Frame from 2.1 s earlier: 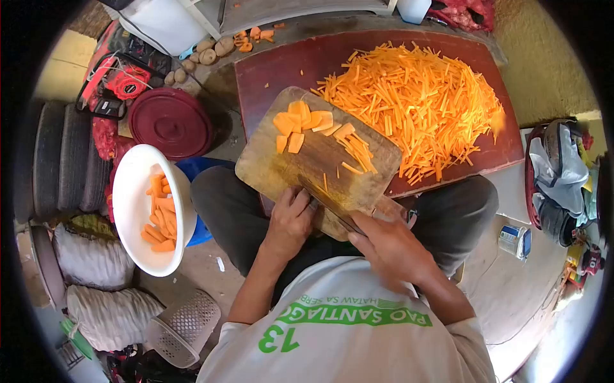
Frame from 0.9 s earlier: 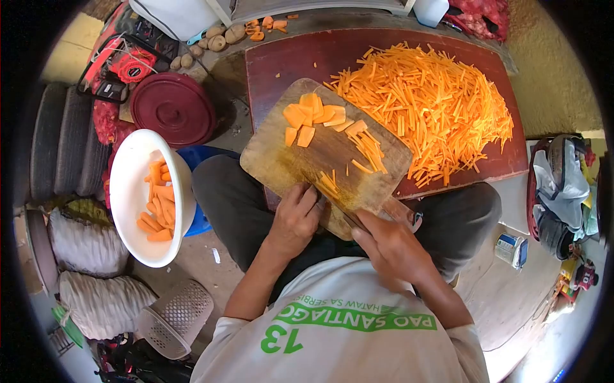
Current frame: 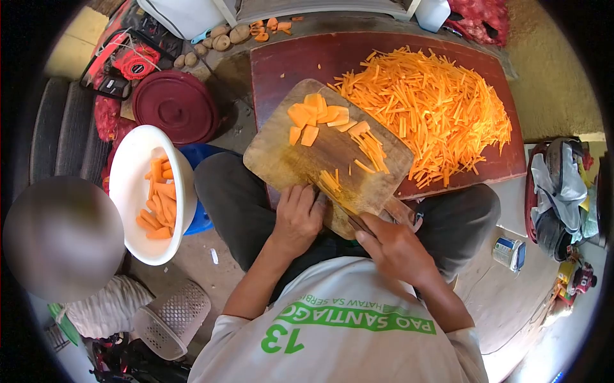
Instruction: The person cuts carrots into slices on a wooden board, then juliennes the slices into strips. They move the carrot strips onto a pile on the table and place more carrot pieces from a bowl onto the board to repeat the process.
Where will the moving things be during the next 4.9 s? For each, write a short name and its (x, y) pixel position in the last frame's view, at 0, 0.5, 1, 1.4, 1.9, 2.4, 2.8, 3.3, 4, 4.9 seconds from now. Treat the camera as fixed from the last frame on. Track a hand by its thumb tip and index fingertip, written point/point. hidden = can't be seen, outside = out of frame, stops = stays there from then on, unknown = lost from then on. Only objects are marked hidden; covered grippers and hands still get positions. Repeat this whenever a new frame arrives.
cleaver knife with wooden handle: (339, 205) (329, 193) (335, 207) (334, 203) (325, 194) (324, 195) (356, 203) (369, 180) (380, 172) (394, 185)
carrot slices: (322, 190) (323, 190) (322, 189) (324, 188) (326, 185) (327, 183) (334, 186) (370, 165) (380, 151) hidden
left hand: (320, 210)/(322, 194) (319, 209)/(322, 194) (315, 210)/(317, 198) (313, 209)/(317, 194) (315, 205)/(319, 192) (315, 207)/(318, 192) (317, 194)/(320, 184) (315, 188)/(317, 186) (312, 185)/(314, 182) (372, 130)/(380, 110)
right hand: (357, 239)/(361, 227) (353, 227)/(358, 220) (353, 239)/(355, 227) (351, 235)/(357, 229) (346, 222)/(351, 217) (344, 226)/(347, 218) (374, 232)/(372, 218) (393, 206)/(390, 192) (397, 199)/(392, 193) (400, 220)/(409, 203)

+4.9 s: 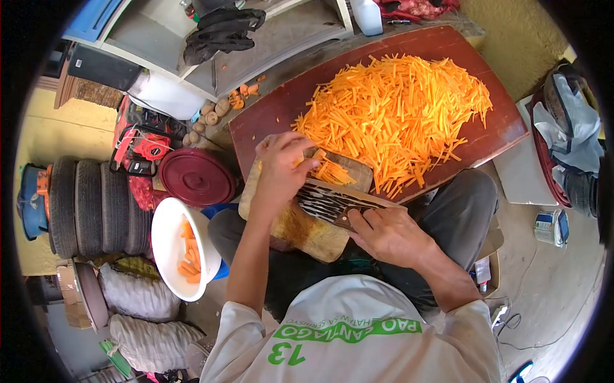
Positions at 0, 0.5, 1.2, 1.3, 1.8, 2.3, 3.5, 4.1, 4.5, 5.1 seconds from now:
cleaver knife with wooden handle: (338, 206) (330, 208) (324, 208) (324, 207) (324, 205) (318, 212) (310, 235) (289, 218) (294, 225) (286, 223)
carrot slices: hidden hidden (268, 166) (268, 166) (266, 167) (300, 219) (302, 216) stops
left hand: (314, 163)/(312, 144) (306, 171)/(301, 154) (277, 178)/(265, 157) (276, 174)/(264, 153) (275, 171)/(264, 147) (301, 229)/(292, 212) (301, 237)/(299, 221) stops
right hand: (354, 236)/(358, 218) (349, 239)/(354, 223) (346, 241)/(344, 219) (346, 241)/(344, 219) (347, 237)/(349, 221) (341, 238)/(341, 218) (328, 259)/(327, 241) (309, 242)/(307, 226) (313, 250)/(312, 230) (307, 248)/(307, 228)

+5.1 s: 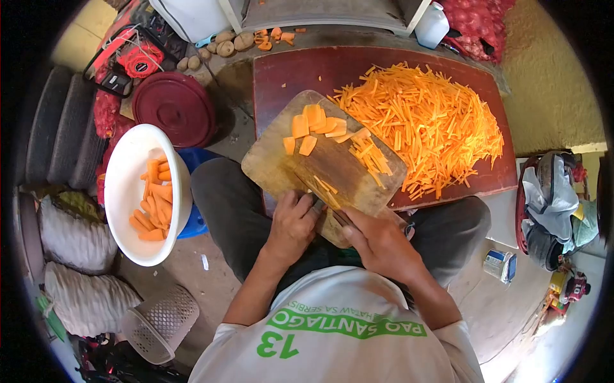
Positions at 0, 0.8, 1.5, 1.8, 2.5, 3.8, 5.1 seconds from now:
cleaver knife with wooden handle: (322, 197) (317, 195) (326, 209) (331, 213) (315, 197) (379, 202) (373, 205)
left hand: (319, 215)/(324, 202) (315, 219)/(318, 207) (314, 216)/(315, 205) (315, 216)/(315, 207) (312, 215)/(314, 207) (369, 180)/(378, 152) (348, 135)/(359, 110)
right hand: (345, 232)/(345, 209) (344, 225)/(339, 209) (346, 238)/(343, 219) (352, 242)/(349, 225) (339, 222)/(335, 209) (389, 236)/(397, 213) (388, 244)/(393, 220)

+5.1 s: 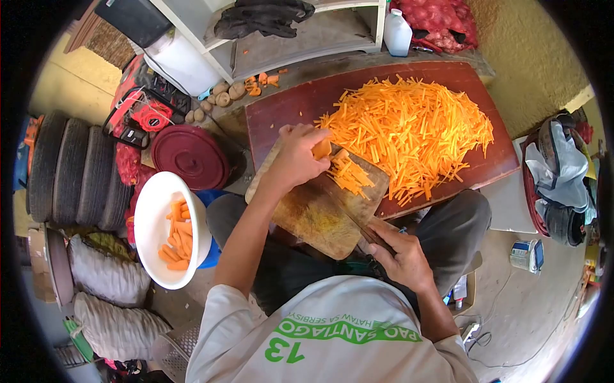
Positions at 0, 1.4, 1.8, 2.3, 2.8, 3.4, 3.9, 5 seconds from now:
cleaver knife with wooden handle: (350, 214) (318, 219) (315, 220) (319, 226) (313, 223) (302, 219) (313, 230) (308, 220)
carrot slices: (321, 149) (304, 210) (305, 210) (305, 210) (308, 212) (307, 210) (308, 212) (303, 210)
left hand: (324, 158)/(328, 135) (311, 230)/(313, 215) (311, 231)/(314, 216) (310, 232)/(311, 217) (306, 233)/(305, 221) (302, 234)/(302, 218) (299, 237)/(298, 225) (298, 231)/(296, 225)
right hand: (370, 247)/(372, 226) (339, 239)/(336, 227) (332, 242)/(335, 232) (336, 246)/(333, 231) (331, 244)/(332, 233) (325, 239)/(323, 227) (332, 249)/(332, 240) (329, 237)/(330, 230)

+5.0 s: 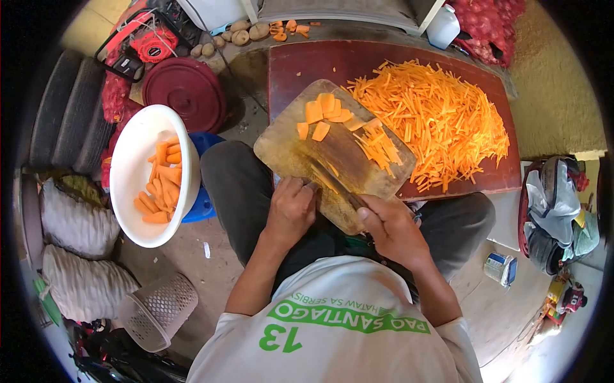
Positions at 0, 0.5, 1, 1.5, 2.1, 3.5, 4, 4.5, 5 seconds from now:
cleaver knife with wooden handle: (338, 187) (360, 178) (388, 174) (396, 195) (401, 195) (357, 198) (346, 190) (352, 198) (339, 185)
carrot slices: (371, 125) (371, 125) (371, 125) (373, 121) (375, 116) (329, 178) (335, 179) stops
left hand: (313, 196)/(314, 189) (309, 190)/(311, 184) (343, 169)/(343, 147) (366, 125)/(379, 114) (370, 128)/(374, 119) (331, 196)/(333, 187) (331, 196)/(334, 185) (331, 195)/(332, 184) (326, 198)/(331, 182)
right hand: (361, 211)/(359, 203) (385, 201)/(381, 194) (404, 214)/(412, 196) (403, 236)/(415, 220) (405, 234)/(416, 217) (371, 237)/(372, 205) (362, 225)/(364, 195) (366, 232)/(368, 204) (356, 218)/(356, 195)

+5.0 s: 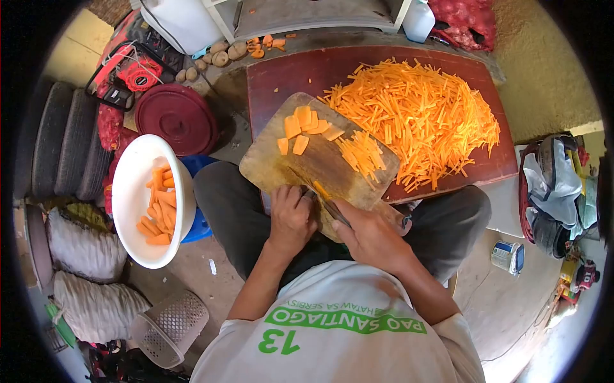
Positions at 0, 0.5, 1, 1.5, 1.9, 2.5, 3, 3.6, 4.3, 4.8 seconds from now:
cleaver knife with wooden handle: (319, 196) (322, 199) (332, 199) (345, 206) (357, 188) (380, 194) (372, 202) (359, 207) (339, 213) (339, 219)
carrot slices: (292, 126) (292, 126) (292, 126) (292, 126) (292, 126) (292, 126) (290, 127) (292, 124) (311, 194) (316, 193)
left hand: (311, 209)/(313, 194) (310, 208)/(310, 195) (309, 203)/(306, 195) (312, 193)/(308, 188) (302, 184)/(299, 177) (369, 161)/(378, 137) (294, 150)/(291, 128) (298, 136)/(298, 109) (320, 214)/(319, 201) (318, 215)/(320, 198)
right hand: (339, 227)/(338, 204) (340, 229)/(337, 205) (351, 231)/(349, 209) (361, 238)/(360, 212) (374, 220)/(372, 198) (390, 228)/(388, 201) (384, 241)/(389, 209) (371, 245)/(375, 216) (353, 251)/(357, 222) (354, 257)/(358, 226)

